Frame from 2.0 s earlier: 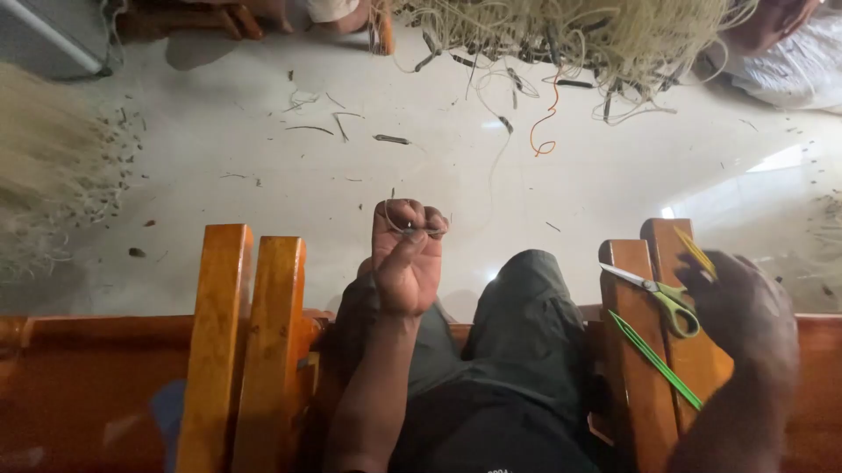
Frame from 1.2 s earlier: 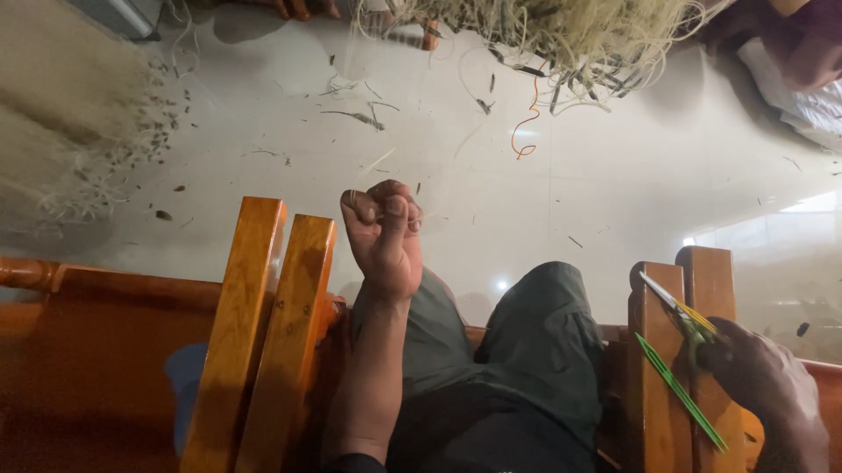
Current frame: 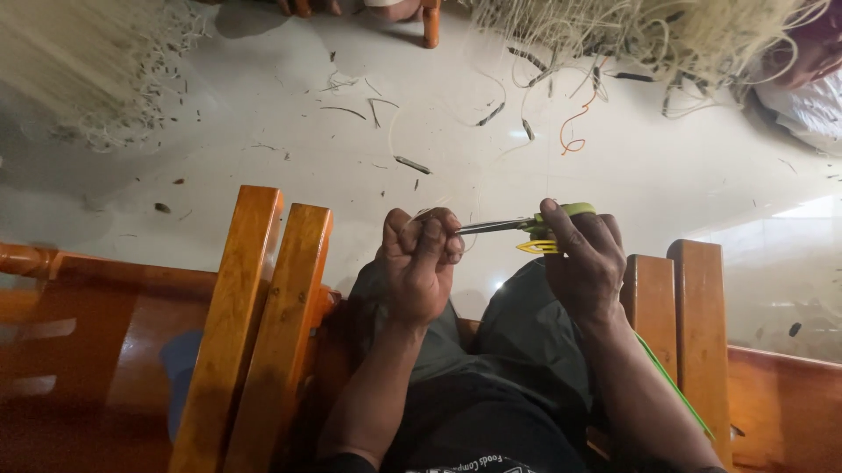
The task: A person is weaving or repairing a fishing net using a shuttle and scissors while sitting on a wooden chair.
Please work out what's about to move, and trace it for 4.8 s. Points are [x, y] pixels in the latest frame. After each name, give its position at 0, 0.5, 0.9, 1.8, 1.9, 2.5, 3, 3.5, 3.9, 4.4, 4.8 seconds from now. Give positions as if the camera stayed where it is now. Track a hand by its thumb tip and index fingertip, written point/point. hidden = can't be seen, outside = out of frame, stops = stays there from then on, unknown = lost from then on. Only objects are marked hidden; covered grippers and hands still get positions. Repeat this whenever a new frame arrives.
green-handled scissors: [529, 223] [532, 226] [585, 212] [597, 238] [596, 237] [604, 228] [580, 236] [546, 243] [543, 246] [535, 247] [531, 247]
yellow netting shuttle: [542, 247] [545, 253] [590, 243] [591, 268] [590, 267] [602, 252] [603, 256] [575, 269] [573, 274] [569, 273] [566, 275]
clear fishing line with lead sinkers: [441, 223] [452, 227] [459, 232] [519, 254] [520, 254] [524, 237] [478, 209] [473, 227] [471, 231] [463, 233] [458, 234]
left hand: [436, 224]/[416, 242] [448, 231]/[427, 247] [455, 236]/[428, 229] [527, 255]/[503, 237] [527, 255]/[505, 237] [502, 230]/[486, 222] [469, 227]/[443, 215] [462, 228]/[435, 229] [462, 230]/[435, 231] [456, 231]/[431, 232] [452, 233]/[426, 234]
right hand: [546, 222]/[544, 203] [545, 222]/[542, 203] [545, 228]/[576, 191] [534, 260]/[573, 226] [534, 260]/[572, 228] [547, 243]/[580, 214] [598, 271]/[582, 215] [590, 276]/[555, 223] [606, 287]/[549, 226] [602, 286]/[543, 228] [591, 282]/[537, 228]

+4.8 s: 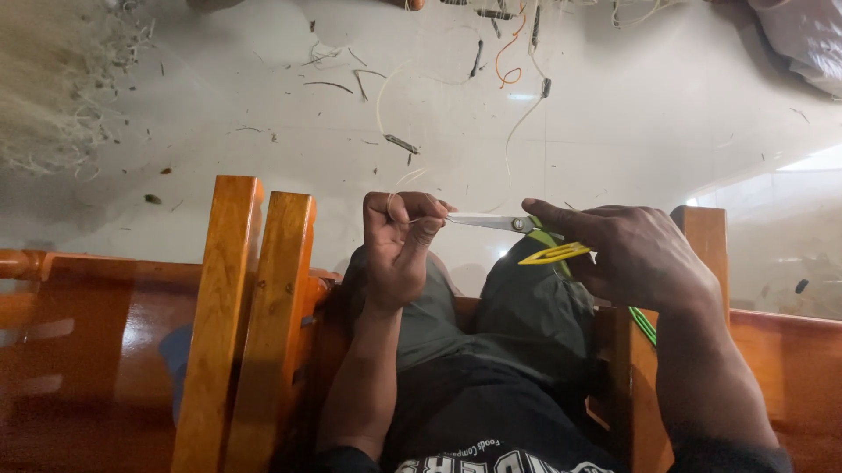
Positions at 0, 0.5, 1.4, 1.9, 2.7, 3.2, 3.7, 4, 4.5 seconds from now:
green-handled scissors: [522, 225] [514, 221] [508, 217] [504, 220] [522, 198] [548, 211] [519, 228] [511, 232] [512, 238]
yellow netting shuttle: [559, 252] [541, 242] [527, 246] [523, 255] [530, 230] [552, 240] [525, 245] [523, 251] [521, 257]
clear fishing line with lead sinkers: [439, 218] [403, 209] [433, 244] [435, 247] [457, 216] [461, 206] [465, 210] [466, 217] [468, 224]
left hand: [433, 217]/[406, 220] [403, 229]/[365, 237] [421, 250]/[382, 236] [429, 252]/[391, 236] [443, 231]/[426, 192] [460, 209]/[461, 195] [464, 214]/[459, 202] [474, 219]/[472, 210] [478, 231]/[479, 212]
right hand: [586, 258]/[527, 204] [539, 253]/[514, 200] [519, 213]/[515, 190] [513, 214]/[510, 191] [459, 229]/[492, 192] [493, 233]/[523, 201] [502, 239]/[526, 202] [502, 244]/[523, 208] [502, 253]/[521, 212]

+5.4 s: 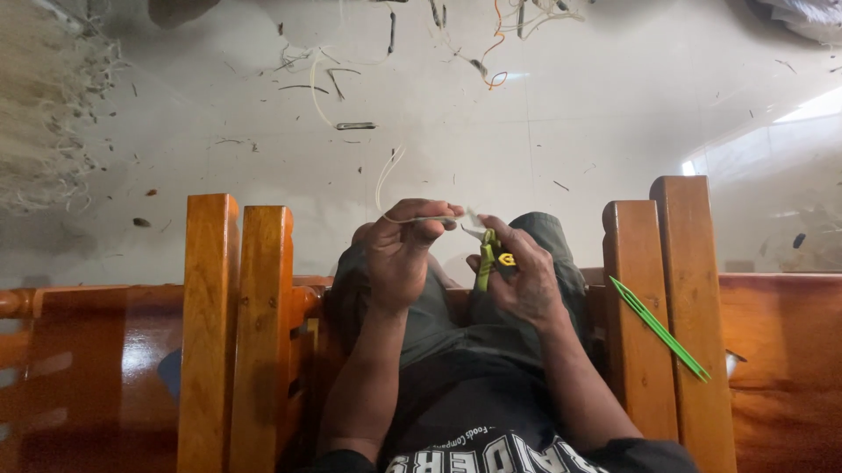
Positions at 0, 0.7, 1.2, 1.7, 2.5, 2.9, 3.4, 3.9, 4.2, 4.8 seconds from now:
green-handled scissors: [487, 238] [489, 238] [525, 221] [501, 223] [536, 202] [591, 77] [723, 146] [758, 168] [766, 182] [800, 201]
yellow netting shuttle: [507, 259] [505, 262] [549, 248] [516, 250] [550, 229] [584, 118] [693, 177] [725, 201] [733, 216] [764, 235]
clear fishing line with lead sinkers: [435, 219] [438, 225] [425, 211] [443, 213] [457, 232] [479, 242] [503, 191] [527, 203] [578, 186] [658, 166]
left hand: [444, 225]/[448, 206] [445, 229]/[451, 212] [424, 214]/[430, 192] [460, 226]/[447, 194] [455, 229]/[458, 220] [451, 246]/[451, 239] [428, 207]/[428, 198] [458, 205]/[458, 195] [502, 192]/[481, 168] [582, 84]/[655, 112]
right hand: [470, 260]/[482, 217] [484, 259]/[492, 213] [501, 242]/[520, 197] [492, 238]/[505, 198] [499, 221]/[522, 181] [538, 100]/[549, 79] [635, 146]/[668, 130] [672, 169]/[707, 148] [674, 184]/[711, 162] [706, 201]/[742, 175]

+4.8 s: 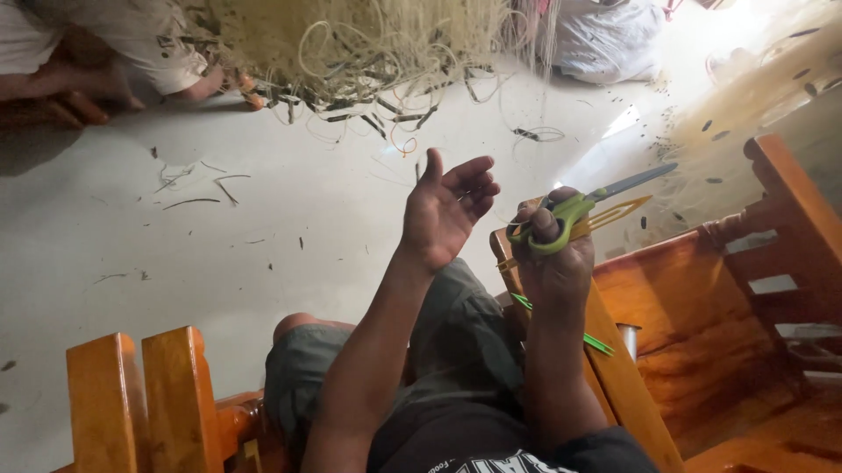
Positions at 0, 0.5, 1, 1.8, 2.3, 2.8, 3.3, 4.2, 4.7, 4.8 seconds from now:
green-handled scissors: [592, 198] [589, 190] [543, 185] [548, 182] [520, 177] [464, 282] [424, 283] [414, 278] [431, 265] [427, 263]
yellow netting shuttle: [583, 227] [580, 215] [535, 214] [534, 206] [505, 204] [514, 299] [479, 294] [470, 290] [448, 271] [444, 273]
clear fishing line with lead sinkers: [500, 197] [445, 206] [427, 207] [393, 223] [352, 249] [387, 231] [363, 240] [352, 243] [363, 244] [360, 247]
left hand: [427, 152]/[487, 159] [393, 198]/[399, 181] [362, 212]/[361, 212] [305, 236]/[298, 236] [314, 257]/[298, 253] [381, 247]/[336, 247] [358, 245]/[323, 257] [345, 248]/[318, 262] [338, 277]/[323, 274] [339, 273]/[324, 274]
right hand: [539, 214]/[554, 190] [538, 203]/[555, 180] [491, 205]/[503, 183] [489, 190]/[512, 173] [465, 192]/[484, 170] [473, 332]/[439, 288] [442, 324]/[412, 297] [437, 314]/[406, 282] [432, 306]/[412, 249] [430, 297]/[403, 243]

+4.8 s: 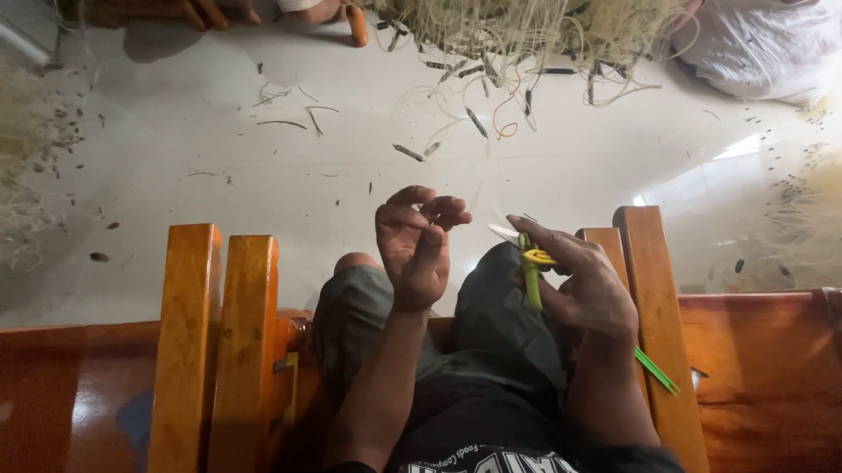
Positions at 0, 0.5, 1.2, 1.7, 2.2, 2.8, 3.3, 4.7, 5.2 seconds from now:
green-handled scissors: [524, 243] [501, 238] [500, 233] [504, 230] [504, 232] [521, 236] [522, 235] [684, 176] [629, 174]
yellow netting shuttle: [539, 258] [533, 270] [530, 266] [534, 265] [533, 265] [550, 267] [552, 269] [695, 219] [640, 217]
clear fishing line with lead sinkers: [466, 208] [431, 217] [427, 216] [427, 217] [430, 215] [444, 221] [445, 222] [601, 184] [541, 206]
left hand: [437, 228]/[422, 225] [420, 221]/[398, 227] [420, 227]/[404, 235] [422, 227]/[404, 236] [424, 226]/[409, 234] [445, 232]/[427, 240] [445, 233]/[427, 237] [569, 185]/[593, 174] [526, 217]/[525, 205]
right hand: [515, 278]/[507, 215] [540, 278]/[507, 217] [557, 272]/[502, 208] [558, 267]/[509, 207] [559, 266]/[503, 211] [581, 267]/[521, 215] [583, 269]/[523, 214] [602, 213]/[646, 164] [558, 212]/[603, 167]

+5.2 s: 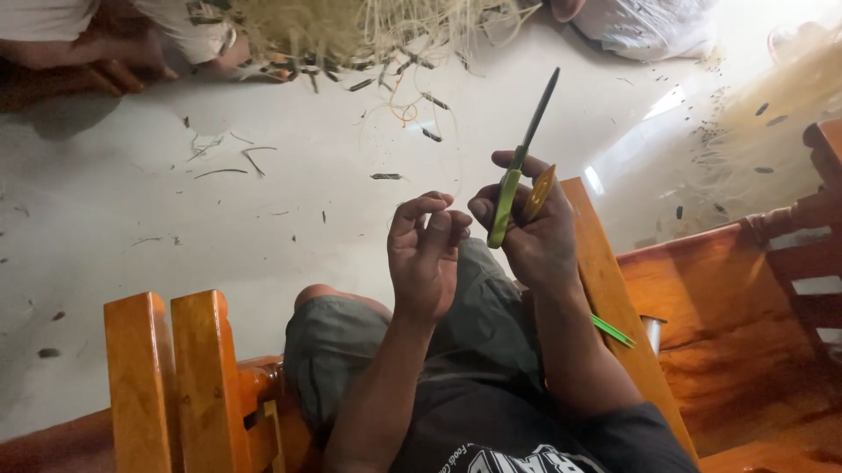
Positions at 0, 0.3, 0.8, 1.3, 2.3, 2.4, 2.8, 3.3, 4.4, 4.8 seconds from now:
green-handled scissors: [518, 158] [496, 171] [462, 226] [444, 224] [419, 239] [420, 241] [426, 239] [491, 195] [519, 200] [468, 164]
yellow netting shuttle: [538, 194] [517, 210] [482, 249] [457, 238] [437, 254] [437, 256] [440, 256] [503, 213] [517, 218] [469, 192]
clear fishing line with lead sinkers: [454, 202] [436, 218] [389, 237] [335, 233] [341, 271] [341, 273] [345, 273] [314, 248] [243, 170] [333, 204]
left hand: [443, 216]/[439, 205] [432, 235]/[414, 226] [378, 251]/[362, 246] [339, 257]/[318, 249] [361, 290]/[341, 293] [363, 290]/[343, 293] [369, 293]/[348, 294] [312, 279]/[277, 273] [271, 173]/[204, 187] [367, 214]/[299, 206]
right hand: [466, 205]/[496, 155] [448, 219]/[472, 171] [472, 253]/[447, 203] [464, 242]/[434, 205] [444, 235]/[406, 218] [448, 235]/[410, 218] [449, 229]/[413, 217] [499, 209]/[480, 177] [509, 226]/[522, 192] [433, 203]/[450, 167]

